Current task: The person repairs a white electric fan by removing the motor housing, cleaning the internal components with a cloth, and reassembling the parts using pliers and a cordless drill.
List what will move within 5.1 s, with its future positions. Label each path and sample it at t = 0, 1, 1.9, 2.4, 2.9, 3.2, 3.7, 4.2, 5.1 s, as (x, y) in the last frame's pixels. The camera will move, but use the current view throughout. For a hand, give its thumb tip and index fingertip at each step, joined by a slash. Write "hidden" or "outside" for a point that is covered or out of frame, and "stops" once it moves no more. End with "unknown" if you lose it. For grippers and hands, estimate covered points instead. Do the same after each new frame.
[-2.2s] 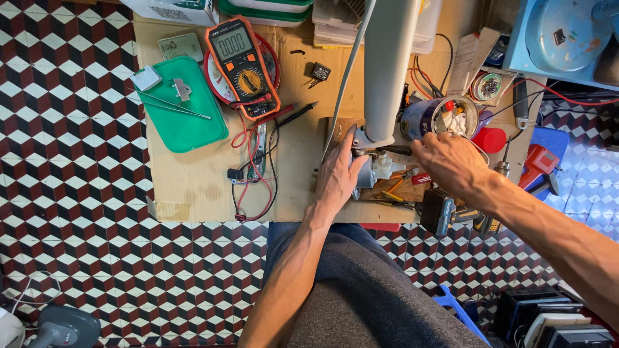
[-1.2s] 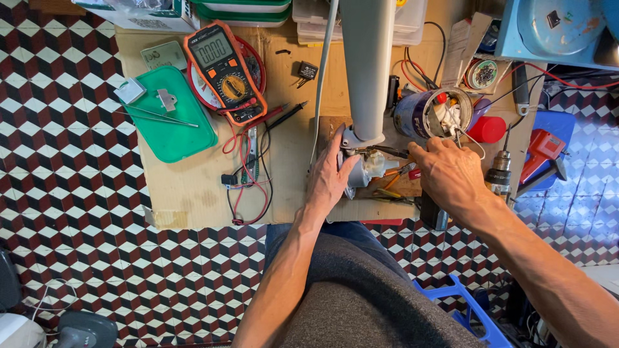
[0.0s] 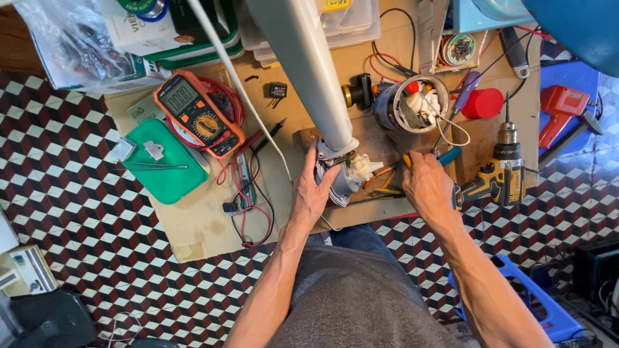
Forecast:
looped piece of white wire: (452, 131) (474, 117) (395, 146) (400, 147) (407, 151) (395, 149) (409, 145) (404, 142) (367, 182)
right hand: (407, 170)/(412, 157) (458, 100)/(457, 96) (373, 150)/(373, 145) (372, 146)/(379, 141) (374, 151)/(381, 149) (367, 151)/(372, 149) (372, 149)/(379, 146) (368, 150)/(376, 147) (357, 170)/(357, 162)

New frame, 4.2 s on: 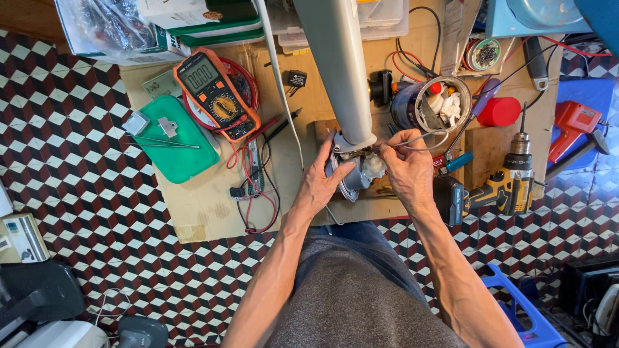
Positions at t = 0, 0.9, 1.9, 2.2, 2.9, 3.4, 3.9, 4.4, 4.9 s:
looped piece of white wire: (424, 140) (387, 177) (380, 182) (431, 168) (426, 126) (410, 111) (388, 95) hidden hidden
left hand: (352, 164)/(333, 129) (354, 164)/(336, 130) (354, 167)/(335, 131) (354, 166)/(336, 131) (354, 165)/(336, 130) (354, 164)/(335, 129) (338, 153)/(328, 123) (414, 91)/(409, 61) (385, 97)/(377, 88)
right hand: (384, 146)/(392, 143) (372, 164)/(374, 156) (365, 165)/(363, 154) (393, 158)/(397, 150) (392, 138)/(397, 133) (386, 128)/(391, 127) (375, 128)/(372, 124) (373, 124)/(369, 124) (425, 140)/(418, 137)

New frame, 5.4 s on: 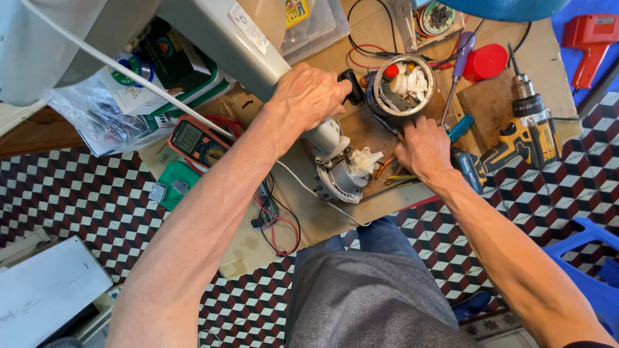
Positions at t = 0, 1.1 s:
orange-handled long-nose pliers: (402, 143) (341, 163)
left hand: (339, 110)/(331, 95) (326, 119)/(319, 104)
right hand: (401, 146)/(409, 133) (337, 166)/(354, 169)

